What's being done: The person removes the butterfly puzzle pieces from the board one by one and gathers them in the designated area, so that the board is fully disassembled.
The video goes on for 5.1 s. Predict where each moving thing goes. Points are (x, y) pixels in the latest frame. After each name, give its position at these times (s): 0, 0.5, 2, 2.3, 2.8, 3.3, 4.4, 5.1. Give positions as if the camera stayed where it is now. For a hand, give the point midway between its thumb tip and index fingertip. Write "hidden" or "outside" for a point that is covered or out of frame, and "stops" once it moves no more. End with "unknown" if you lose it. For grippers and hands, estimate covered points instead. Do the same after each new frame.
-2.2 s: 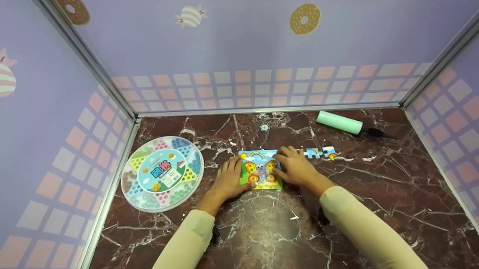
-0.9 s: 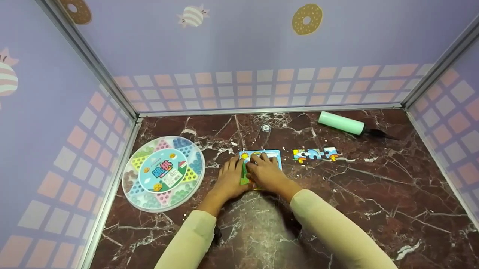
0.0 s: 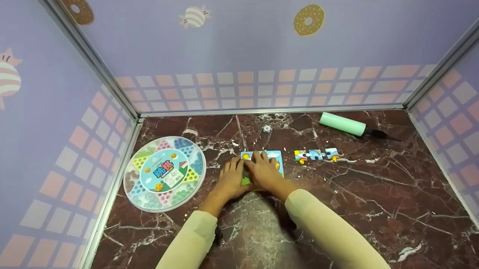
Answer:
green and yellow left-wing puzzle piece: (245, 170) (246, 170) (246, 170) (246, 170) (246, 170) (246, 170) (268, 165) (292, 166)
right hand: (241, 169) (243, 171) (241, 166) (241, 165) (241, 166) (241, 168) (262, 163) (287, 166)

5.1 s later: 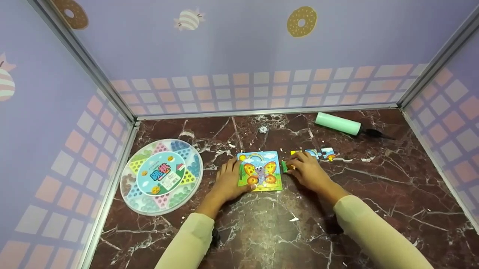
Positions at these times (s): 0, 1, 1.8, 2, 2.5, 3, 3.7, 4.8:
green and yellow left-wing puzzle piece: (288, 167) (298, 169) stops
right hand: (284, 166) (294, 168) (295, 168) (294, 168) (294, 168) (291, 167) (262, 168) (250, 167)

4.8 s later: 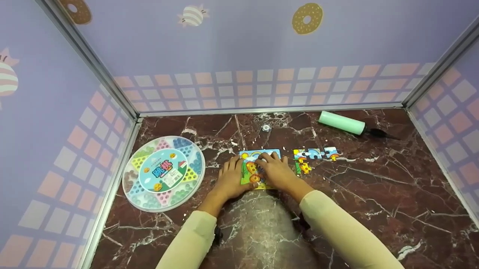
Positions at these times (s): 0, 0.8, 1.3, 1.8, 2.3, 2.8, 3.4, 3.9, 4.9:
right hand: (252, 165) (253, 167) (251, 170) (250, 171) (251, 172) (251, 172) (253, 168) (258, 172) (268, 170)

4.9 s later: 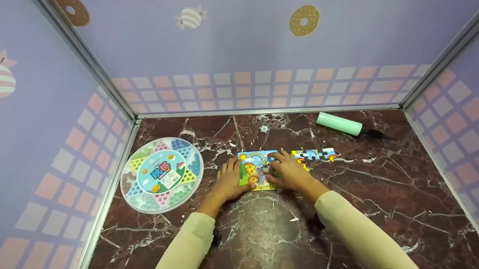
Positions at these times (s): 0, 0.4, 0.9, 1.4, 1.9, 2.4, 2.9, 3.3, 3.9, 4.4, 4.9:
purple butterfly body puzzle piece: (266, 168) (279, 165) (292, 164) (304, 165) (314, 165) stops
right hand: (267, 171) (278, 169) (292, 169) (305, 169) (312, 170) stops

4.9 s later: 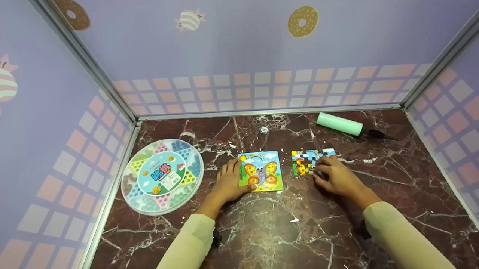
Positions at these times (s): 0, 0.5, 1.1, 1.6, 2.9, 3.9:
right hand: (310, 171) (310, 170) (295, 168) (277, 169) (264, 168) (264, 171)

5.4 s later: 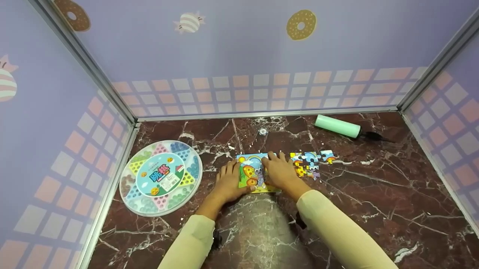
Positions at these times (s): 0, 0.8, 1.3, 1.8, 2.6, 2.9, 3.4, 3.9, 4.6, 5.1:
right hand: (262, 168) (263, 168) (263, 167) (262, 167) (262, 169) (262, 169) (262, 171) (262, 170) (269, 172) (276, 173)

